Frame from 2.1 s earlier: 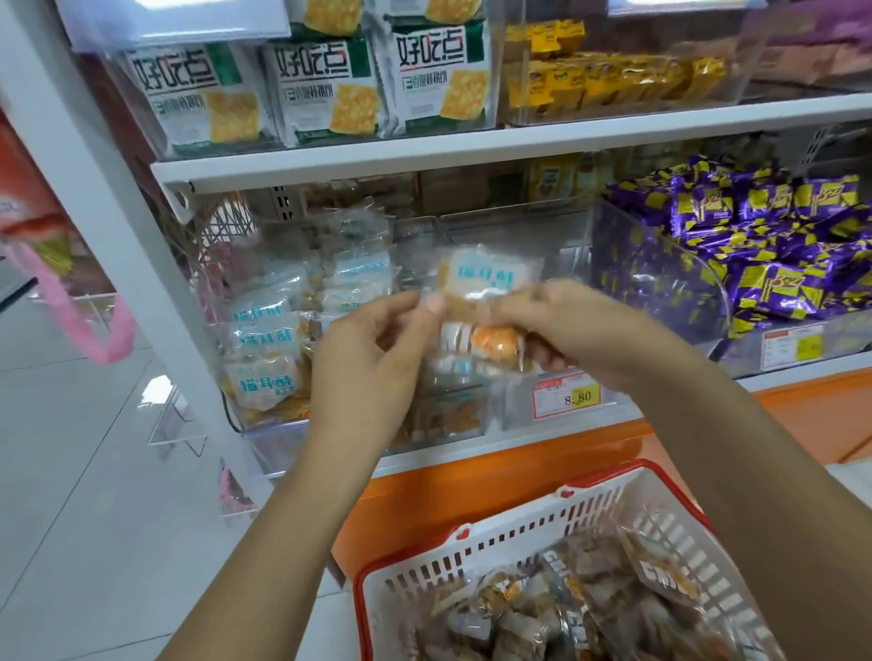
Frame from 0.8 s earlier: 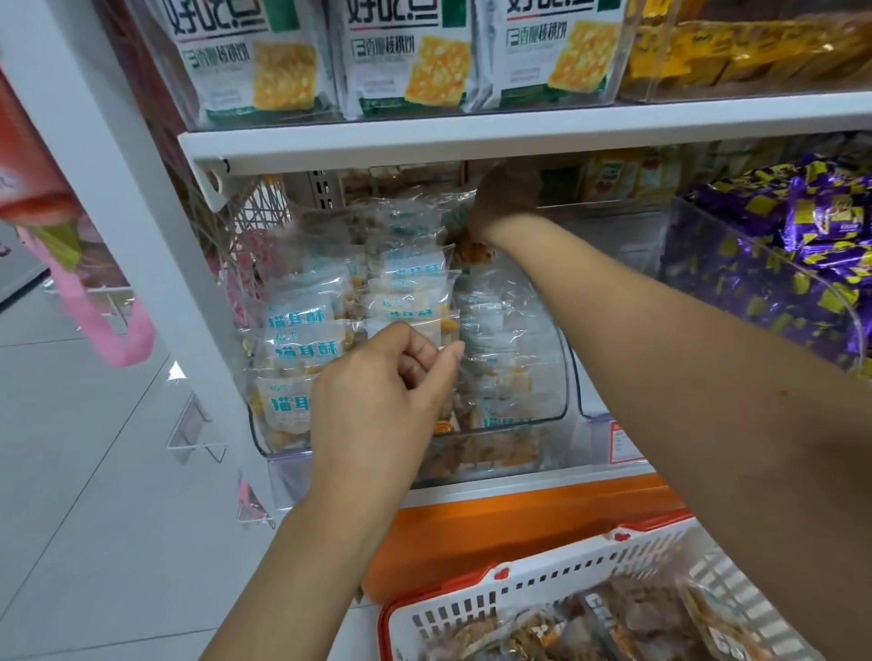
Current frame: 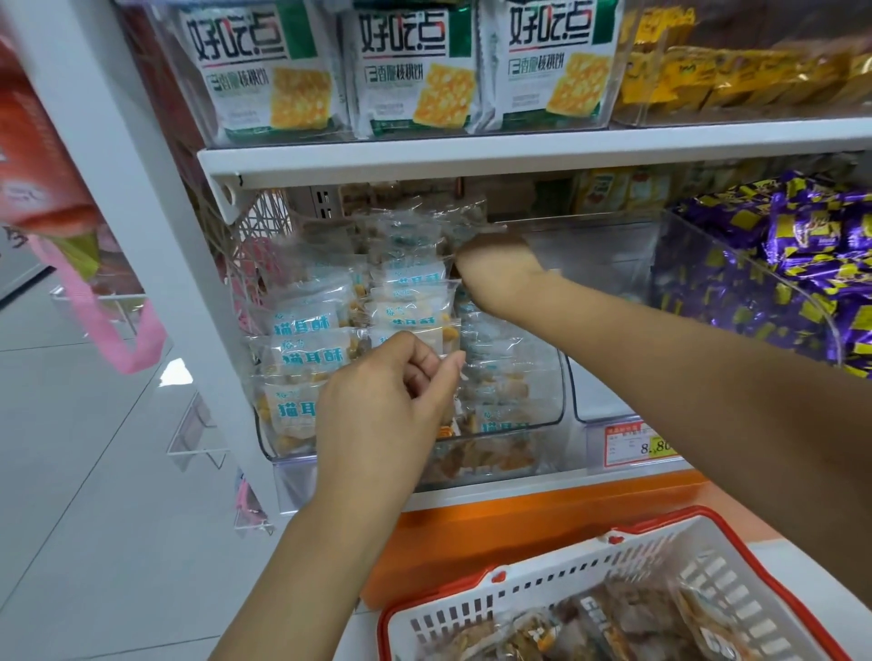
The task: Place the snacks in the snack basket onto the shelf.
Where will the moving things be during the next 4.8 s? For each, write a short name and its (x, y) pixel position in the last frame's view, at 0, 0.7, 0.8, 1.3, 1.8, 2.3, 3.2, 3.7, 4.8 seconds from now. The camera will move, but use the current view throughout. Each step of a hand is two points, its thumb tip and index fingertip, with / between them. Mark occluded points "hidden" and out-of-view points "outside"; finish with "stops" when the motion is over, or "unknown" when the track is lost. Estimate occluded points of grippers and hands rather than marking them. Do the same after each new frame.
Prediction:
clear cat-ear crisp packets with teal lettering: (459, 238) (473, 263) stops
clear cat-ear crisp packets with teal lettering: hidden hidden hidden hidden (534, 659) outside (520, 655) (552, 652) (596, 563)
left hand: (462, 349)/(443, 381) (456, 425)/(438, 441) (458, 473)/(437, 484) outside outside outside (491, 604)/(514, 634) outside/(538, 588) outside/(568, 509)
right hand: (486, 260)/(477, 260) (503, 316)/(531, 321) (523, 396)/(566, 411) outside/(551, 605) outside/(534, 638) outside outside outside (643, 599)/(609, 493)

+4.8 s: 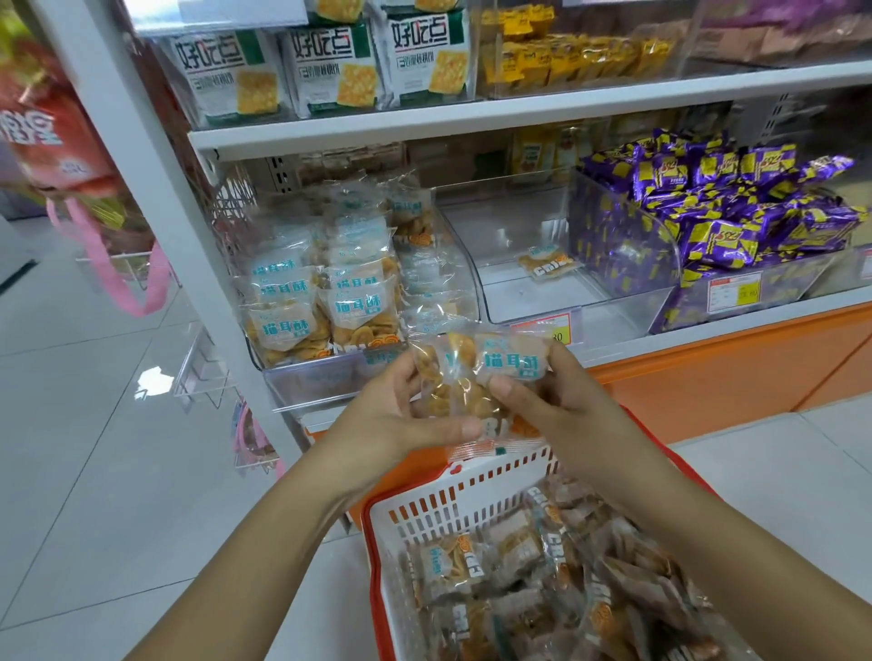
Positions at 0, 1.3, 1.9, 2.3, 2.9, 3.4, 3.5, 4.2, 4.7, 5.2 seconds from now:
clear cat-ear crisp packets with teal lettering: (480, 382) (437, 215) (419, 230) stops
left hand: (477, 440)/(468, 362) (384, 313)/(379, 261) (377, 311)/(378, 268) (373, 318)/(378, 272) (373, 321)/(377, 274) (374, 315)/(379, 271) (375, 315)/(379, 270) (366, 325)/(370, 276) (419, 555)/(412, 538) (394, 545)/(385, 538)
right hand: (496, 382)/(493, 348) (426, 234)/(456, 209) (412, 219)/(427, 227) (423, 229)/(430, 215) (417, 213)/(413, 211) (398, 220)/(438, 194) (393, 218)/(430, 219) (421, 216)/(460, 208) (541, 492)/(543, 478) (573, 511)/(570, 473)

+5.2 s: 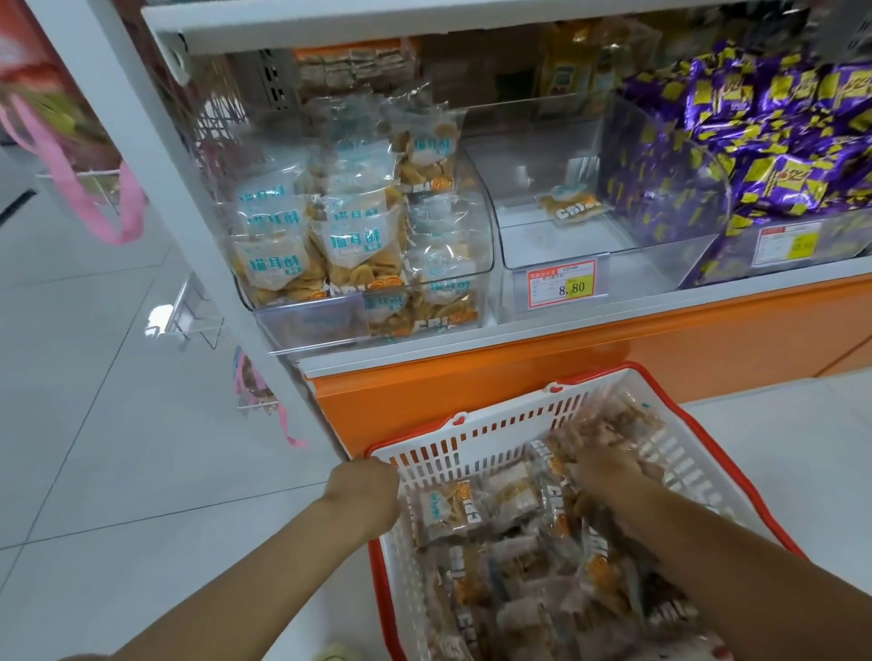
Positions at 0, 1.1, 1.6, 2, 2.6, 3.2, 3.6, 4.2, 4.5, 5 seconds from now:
clear cat-ear crisp packets with teal lettering: hidden (566, 454) (560, 457) (567, 460) (491, 434) (514, 406) (555, 330) (529, 285) (487, 254) (444, 158)
left hand: (393, 493)/(385, 484) (402, 524)/(387, 508) (399, 520)/(389, 499) (426, 496)/(426, 464) (485, 462)/(452, 397) (473, 348)/(500, 369) (566, 371)/(537, 304) (543, 323)/(509, 269) (504, 271)/(463, 228) (396, 257)/(377, 197)
right hand: (577, 467)/(577, 430) (549, 492)/(569, 448) (563, 491)/(558, 444) (548, 451)/(553, 434) (561, 381)/(486, 417) (546, 406)/(532, 397) (593, 342)/(576, 314) (542, 343)/(518, 205) (501, 301)/(467, 198) (422, 161)/(459, 128)

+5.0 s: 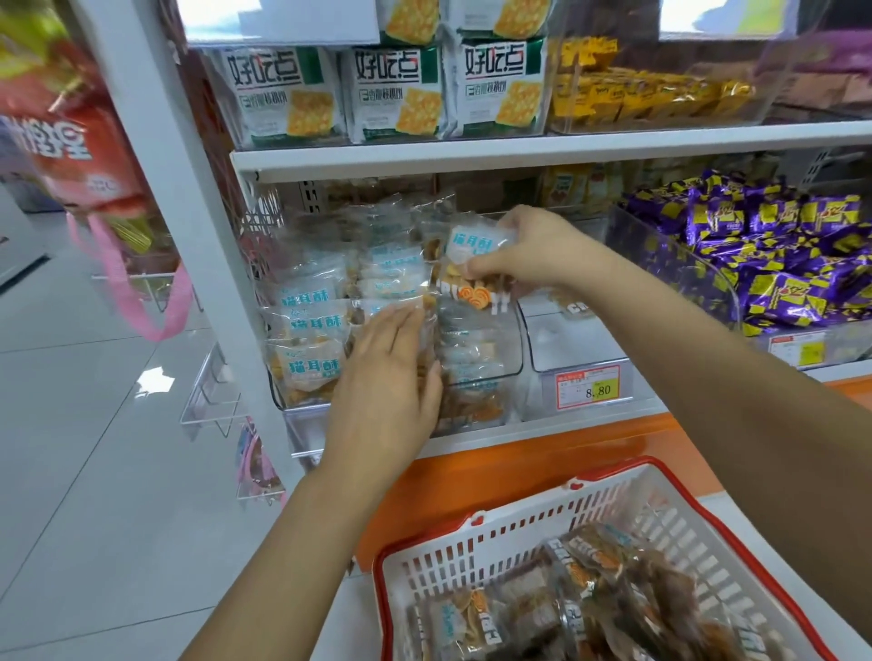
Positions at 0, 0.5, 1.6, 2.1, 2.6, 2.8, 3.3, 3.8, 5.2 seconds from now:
clear cat-ear crisp packets with teal lettering: (473, 264) (459, 274) (450, 259) (460, 272) stops
clear cat-ear crisp packets with teal lettering: hidden hidden hidden (594, 560) (594, 560) (576, 558) (562, 560) (560, 585) (586, 525)
left hand: (433, 361)/(415, 304) (432, 364)/(415, 305) (450, 365)/(443, 317) (455, 583)/(458, 564) (421, 584)/(415, 573) (421, 580)/(412, 568) (416, 581)/(408, 578) (434, 617)/(430, 595) (519, 450)/(545, 487)
right hand: (458, 272)/(489, 241) (461, 289)/(454, 234) (472, 293)/(451, 268) (603, 488)/(618, 480) (605, 528)/(615, 527) (570, 546)/(579, 536) (552, 561)/(579, 552) (548, 577)/(572, 567) (582, 507)/(577, 462)

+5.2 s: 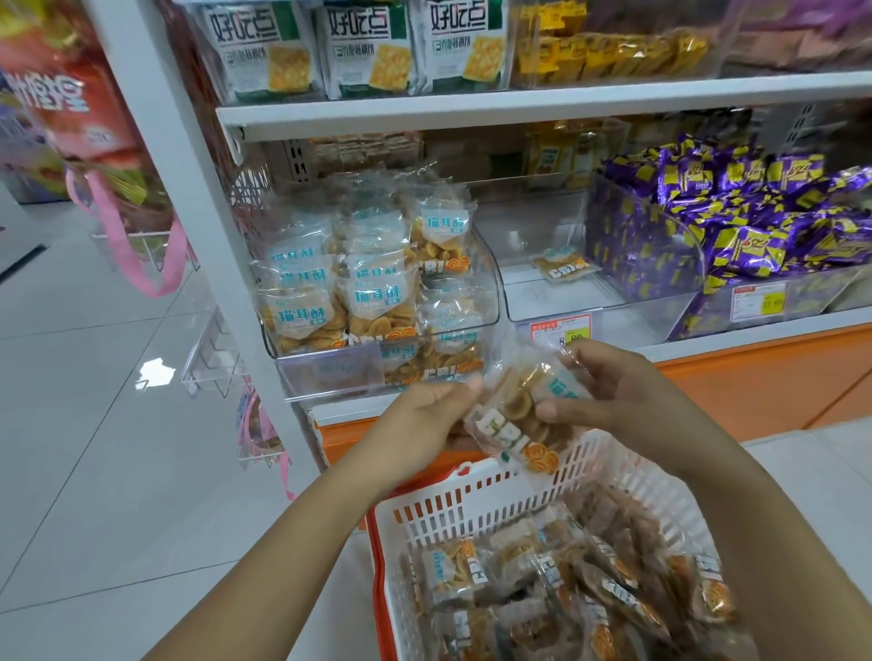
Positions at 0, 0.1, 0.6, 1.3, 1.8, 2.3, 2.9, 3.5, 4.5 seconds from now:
clear cat-ear crisp packets with teal lettering: (529, 409) (529, 384) (479, 267) (450, 230) (452, 243) (460, 267) (446, 247) (440, 244) (453, 258)
left hand: (489, 380)/(513, 414) (532, 380)/(519, 400) (499, 306)/(477, 294) (394, 292)/(392, 295) (392, 293)/(394, 293) (389, 291)/(391, 294) (389, 288)/(389, 291) (388, 296)/(390, 294) (379, 369)/(377, 369)
right hand: (540, 420)/(541, 389) (532, 388)/(535, 363) (488, 290)/(470, 237) (439, 242)/(474, 213) (465, 256)/(440, 240) (470, 279)/(453, 257) (457, 246)/(431, 180) (473, 274)/(442, 199) (476, 380)/(494, 410)

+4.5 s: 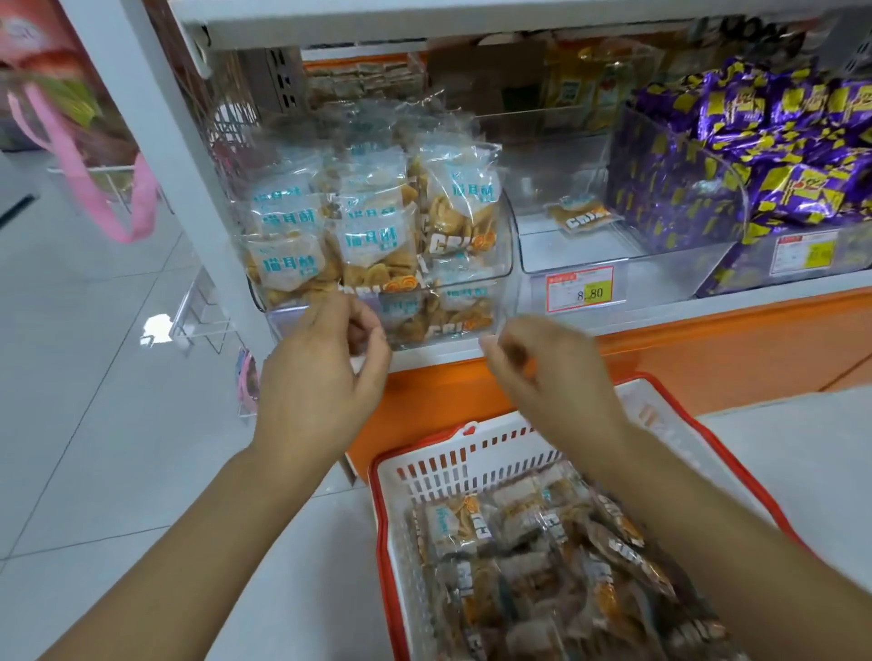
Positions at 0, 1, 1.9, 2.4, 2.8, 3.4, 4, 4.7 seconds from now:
clear cat-ear crisp packets with teal lettering: (459, 522) (440, 519) (441, 520) (455, 506) (461, 473) (536, 407) (552, 369) (472, 193)
left hand: (378, 326)/(376, 326) (382, 525)/(361, 542) (384, 542)/(370, 527) (387, 479)/(371, 500) (439, 461)/(453, 462) (471, 411)/(478, 399) (560, 403)/(529, 344) (451, 239)/(420, 171)
right hand: (486, 339)/(505, 372) (436, 527)/(443, 528) (448, 520)/(443, 515) (470, 510)/(466, 508) (496, 477)/(476, 471) (586, 434)/(566, 420) (581, 432)/(606, 390) (472, 240)/(476, 192)

